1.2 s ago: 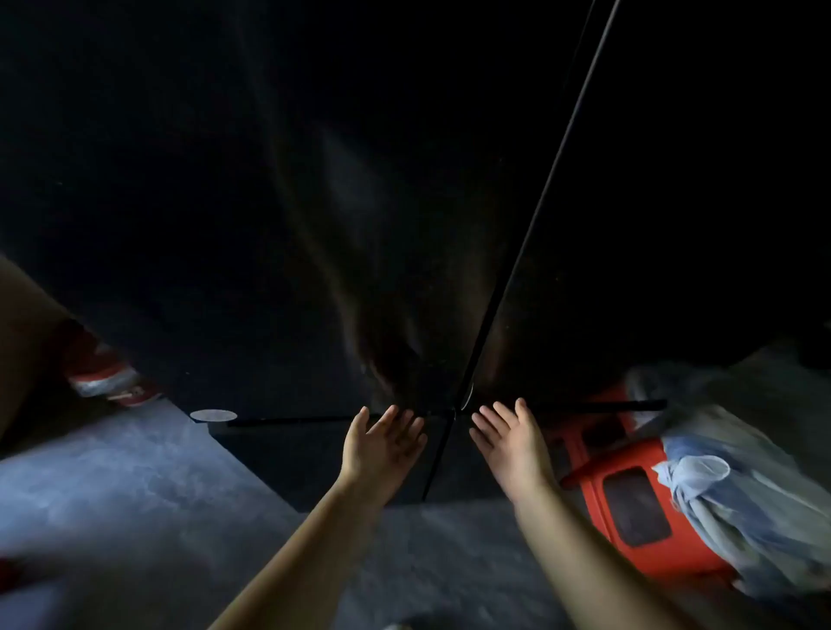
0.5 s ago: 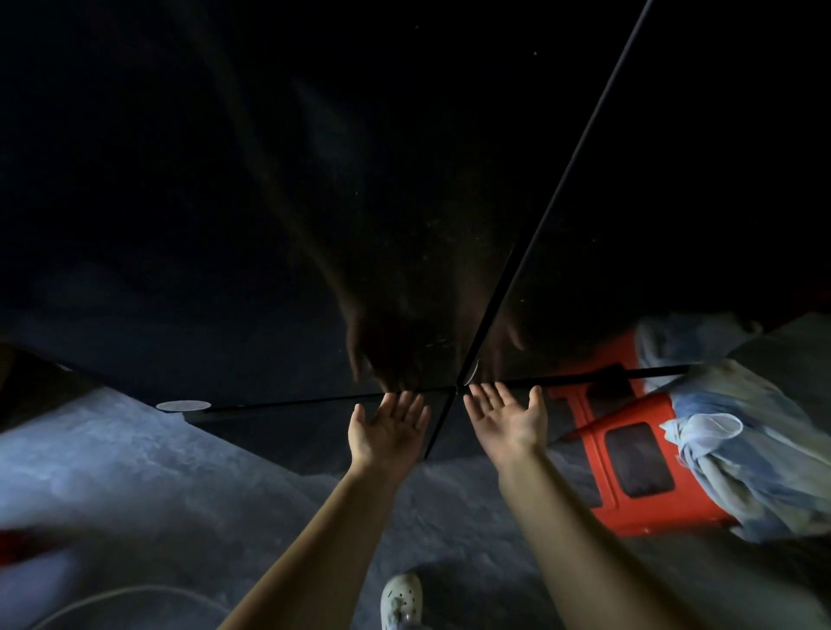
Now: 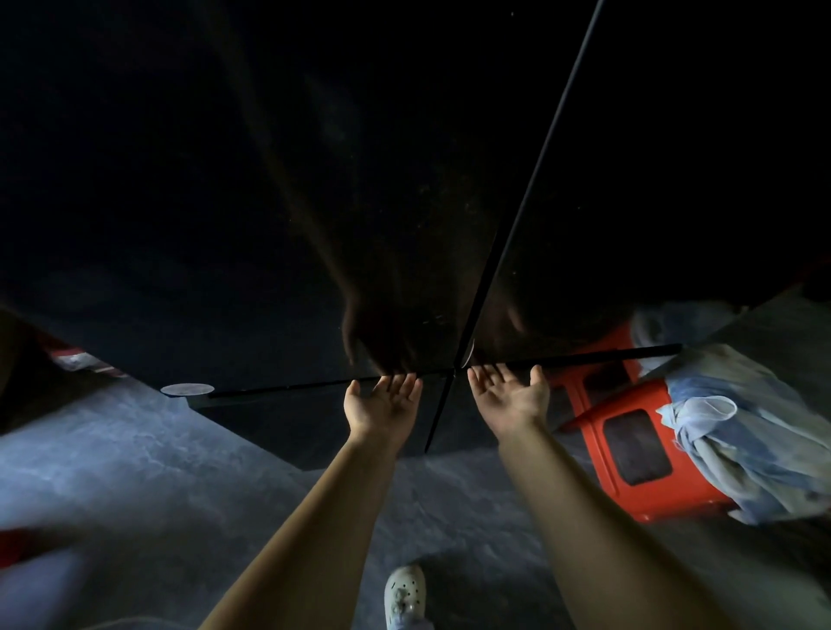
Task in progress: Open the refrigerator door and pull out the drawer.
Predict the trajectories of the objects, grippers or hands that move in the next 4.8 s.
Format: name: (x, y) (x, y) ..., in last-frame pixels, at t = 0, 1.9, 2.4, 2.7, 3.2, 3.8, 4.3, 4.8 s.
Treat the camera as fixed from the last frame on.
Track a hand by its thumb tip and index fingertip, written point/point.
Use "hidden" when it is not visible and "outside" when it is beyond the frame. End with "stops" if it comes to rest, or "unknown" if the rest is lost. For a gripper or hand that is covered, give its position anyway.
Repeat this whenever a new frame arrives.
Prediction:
left black refrigerator door: (286, 195) hidden (203, 330) (191, 347) (132, 463) outside outside outside
right black refrigerator door: (662, 182) (768, 310) outside outside stops
right hand: (530, 363)/(492, 366) (618, 486)/(573, 478) (616, 560)/(583, 550) outside/(499, 564) outside outside outside outside

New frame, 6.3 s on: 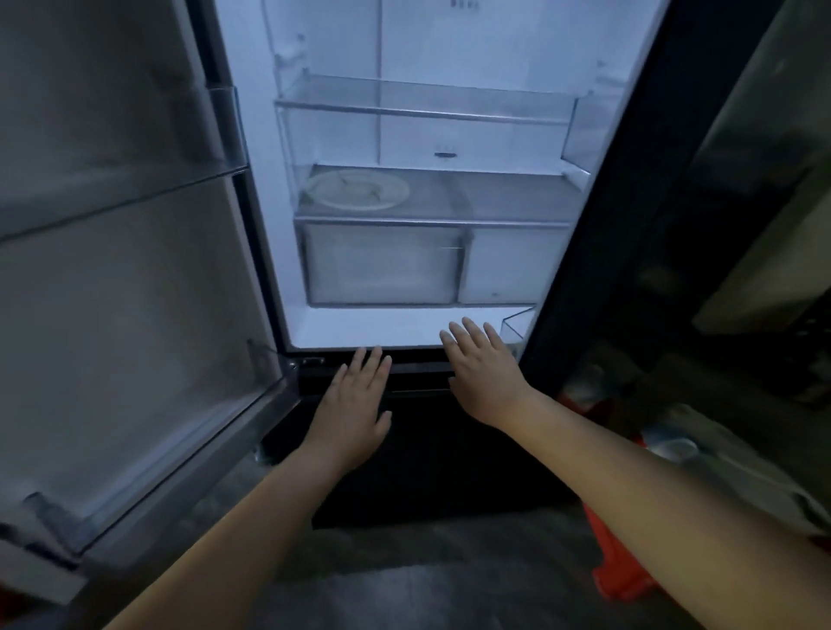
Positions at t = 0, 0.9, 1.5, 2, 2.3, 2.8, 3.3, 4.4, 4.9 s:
right black refrigerator door: (662, 195) (674, 195) (787, 269) outside outside outside outside (822, 280) (683, 335)
left hand: (392, 405)/(386, 350) (494, 397)/(500, 346) (577, 440)/(593, 386) (643, 489)/(667, 439) (663, 494)/(689, 440) (701, 464)/(760, 445) (770, 476)/outside (827, 479)/outside (713, 401)/(718, 351)
right hand: (448, 370)/(443, 321) (542, 399)/(539, 358) (664, 467)/(636, 420) (733, 531)/(708, 479) (700, 521)/(707, 465) (756, 509)/(764, 478) outside outside (785, 414)/(799, 386)

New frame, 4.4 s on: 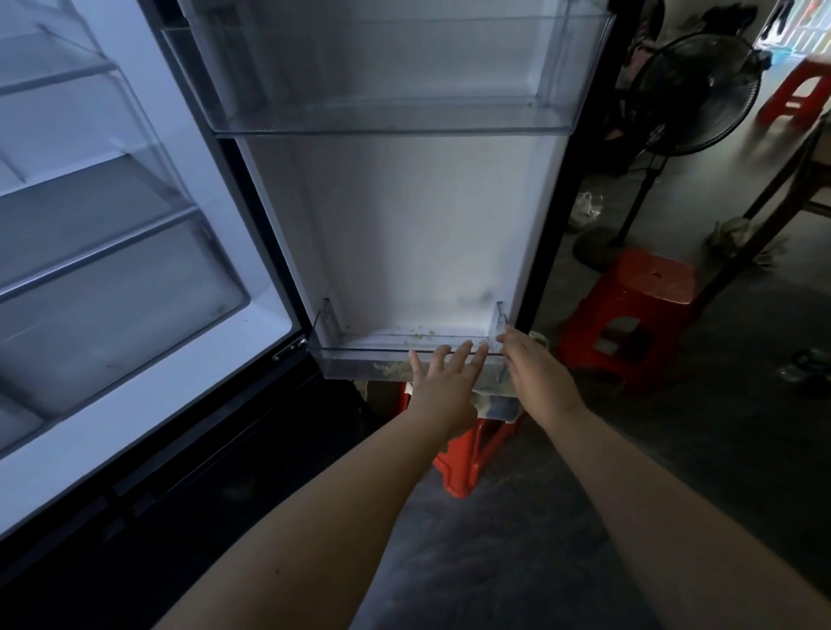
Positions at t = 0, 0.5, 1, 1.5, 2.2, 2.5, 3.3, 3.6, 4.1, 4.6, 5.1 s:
right black refrigerator door: (403, 182) (299, 310) stops
left clear refrigerator drawer: (16, 422) (16, 422) (16, 422) (16, 422) (16, 422) (16, 422) outside outside outside outside outside
right clear refrigerator drawer: (110, 318) (110, 318) (110, 318) (110, 318) (110, 318) (110, 318) (131, 302) (138, 308) (153, 324) (160, 327) (170, 333)
left hand: (466, 399)/(484, 338) (309, 429)/(289, 363) outside outside outside outside outside outside outside outside outside
right hand: (506, 373)/(500, 348) (386, 388)/(394, 338) (95, 413)/(91, 344) outside outside (25, 321)/(16, 326) (48, 315)/(38, 325) (51, 325)/(42, 333) (67, 352)/(53, 361) (74, 374)/(60, 384) (87, 396)/(65, 400)

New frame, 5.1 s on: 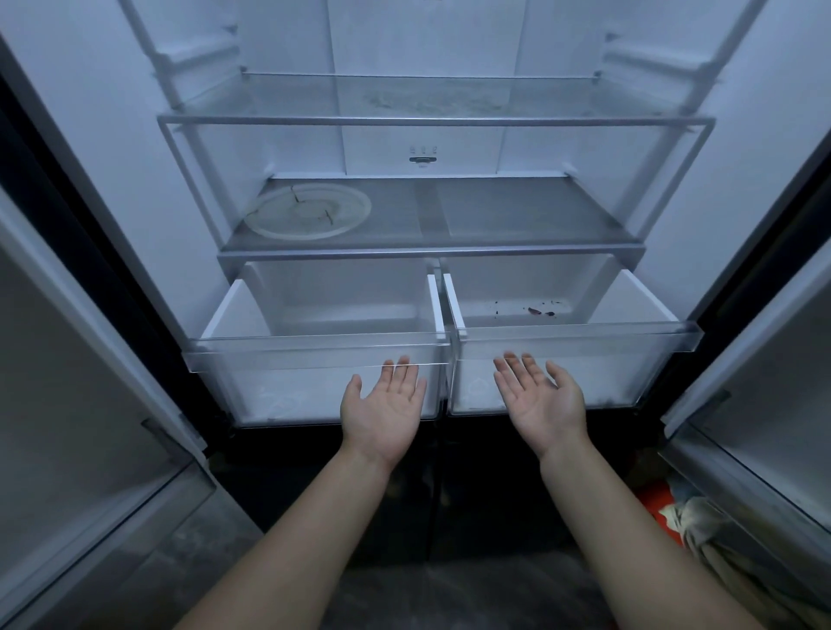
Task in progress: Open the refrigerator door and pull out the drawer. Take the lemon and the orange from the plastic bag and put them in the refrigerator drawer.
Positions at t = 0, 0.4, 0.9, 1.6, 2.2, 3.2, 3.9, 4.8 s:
left hand: (367, 371)/(402, 357) (387, 349)/(417, 352) (406, 354)/(397, 333) (405, 375)/(376, 333) outside unknown
right hand: (539, 364)/(515, 354) (530, 360)/(512, 362) (490, 347)/(494, 331) (485, 365)/(485, 330) outside unknown

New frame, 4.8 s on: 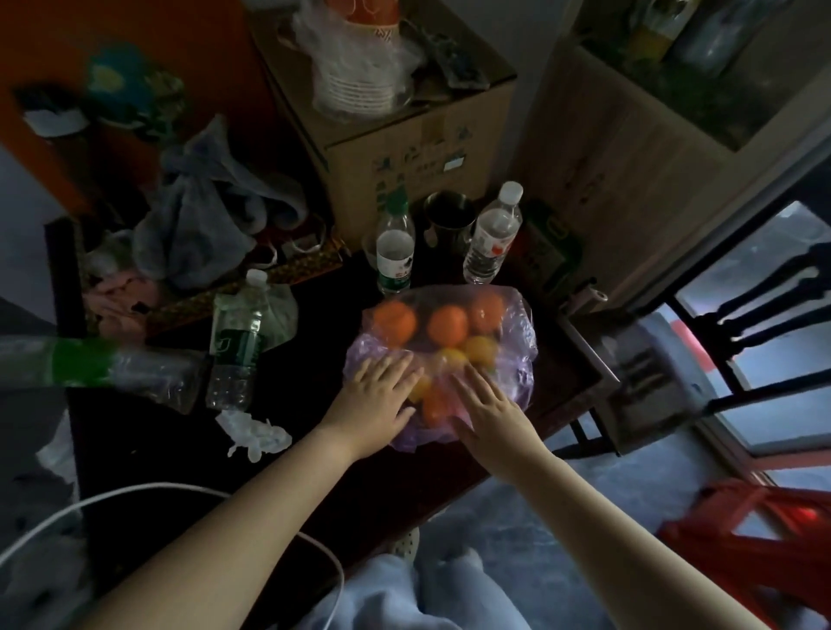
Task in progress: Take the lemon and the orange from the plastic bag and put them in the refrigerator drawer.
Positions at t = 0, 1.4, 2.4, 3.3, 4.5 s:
yellow lemon: (418, 386) (418, 386) (418, 386) (419, 383) (473, 389)
orange: (439, 404) (439, 404) (439, 404) (443, 416) (531, 420)
left hand: (413, 404)/(418, 361) (412, 410)/(406, 394) (450, 449)/(439, 444) (420, 388)/(428, 354) (474, 422)/(495, 364)
right hand: (448, 413)/(449, 366) (450, 309)/(448, 286) (476, 430)/(459, 409) (445, 428)/(446, 398) (506, 436)/(544, 387)

